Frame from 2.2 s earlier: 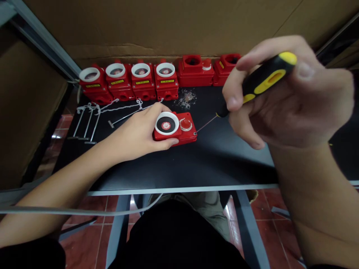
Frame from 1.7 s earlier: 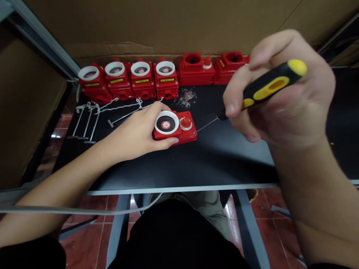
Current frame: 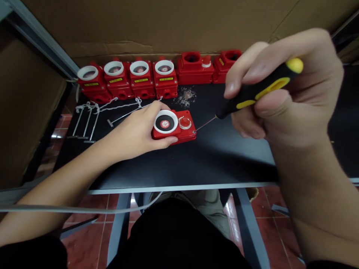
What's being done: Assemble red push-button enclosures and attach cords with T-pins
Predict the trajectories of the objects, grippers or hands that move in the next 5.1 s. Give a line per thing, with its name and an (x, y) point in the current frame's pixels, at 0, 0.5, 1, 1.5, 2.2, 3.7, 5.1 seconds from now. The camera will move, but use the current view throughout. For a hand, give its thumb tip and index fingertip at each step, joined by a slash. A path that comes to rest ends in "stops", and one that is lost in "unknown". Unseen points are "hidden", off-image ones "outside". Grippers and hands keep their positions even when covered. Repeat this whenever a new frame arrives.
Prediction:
black and yellow screwdriver: (256, 91) (253, 94) (252, 87) (246, 90) (249, 91) hidden hidden
right hand: (268, 93)/(258, 73) (265, 105)/(246, 86) (255, 92)/(248, 67) (263, 86)/(259, 63) (270, 94)/(271, 56) unknown

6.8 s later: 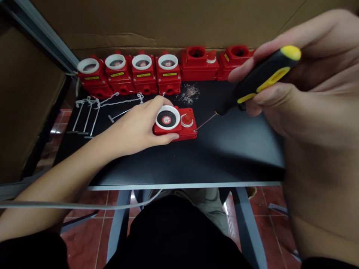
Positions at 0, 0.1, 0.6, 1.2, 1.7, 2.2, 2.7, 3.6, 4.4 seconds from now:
black and yellow screwdriver: (255, 81) (256, 83) (256, 76) (260, 87) (259, 88) (256, 87) (260, 93) (257, 85) (256, 83)
right hand: (249, 93)/(262, 50) (249, 100)/(278, 58) (251, 87)/(263, 43) (268, 79)/(263, 58) (252, 98)/(271, 70) (260, 99)/(275, 52) (253, 109)/(259, 62) (242, 95)/(258, 66) (238, 87)/(256, 55)

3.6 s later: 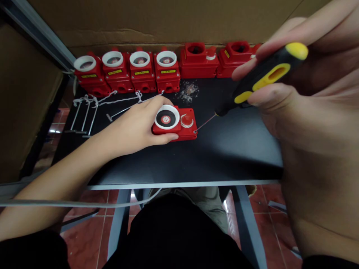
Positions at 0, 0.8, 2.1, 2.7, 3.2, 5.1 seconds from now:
black and yellow screwdriver: (257, 80) (257, 78) hidden (282, 73) (278, 73) (272, 74)
red push-button enclosure with white ring: (174, 123) (175, 123) (175, 124) (176, 129) stops
small silver screw: (195, 132) (195, 131) (194, 148) stops
left hand: (176, 138)/(172, 113) (177, 138)/(171, 113) (174, 138)/(171, 113) (174, 144)/(175, 119) stops
right hand: (242, 90)/(259, 60) (238, 82)/(256, 49) unknown

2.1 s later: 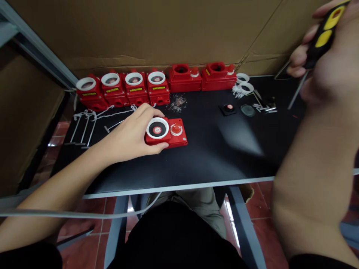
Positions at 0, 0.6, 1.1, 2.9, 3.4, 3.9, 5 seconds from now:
black and yellow screwdriver: hidden (256, 86) (253, 86) (249, 87) (246, 79) (207, 116) (199, 126)
red push-button enclosure with white ring: (167, 133) (168, 137) (170, 138) (170, 139) (170, 139) (168, 141) (166, 143)
small silver screw: hidden hidden hidden hidden (230, 92) (186, 126) (185, 133)
left hand: (166, 145)/(163, 123) (166, 151)/(167, 128) (166, 151)/(169, 128) (165, 151)/(169, 128) (165, 152)/(170, 129) (158, 152)/(169, 131) (163, 153)/(169, 135)

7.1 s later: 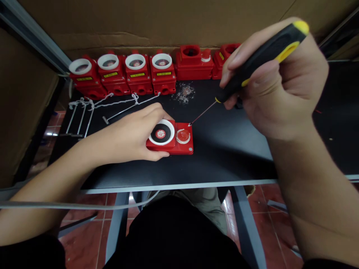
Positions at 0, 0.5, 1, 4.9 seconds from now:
black and yellow screwdriver: (252, 66) (257, 74) (248, 62) (255, 63)
right hand: (254, 68)/(228, 70) (236, 89)/(231, 71) (223, 80)/(233, 61) (238, 64)/(259, 58)

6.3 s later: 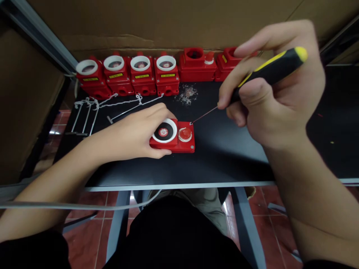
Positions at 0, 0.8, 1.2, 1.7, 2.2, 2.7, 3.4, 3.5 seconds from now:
black and yellow screwdriver: (257, 78) (242, 70) (247, 73) (252, 77) (247, 75) (268, 92) (269, 81) (257, 86)
right hand: (246, 78)/(239, 69) (258, 67)/(256, 32) unknown

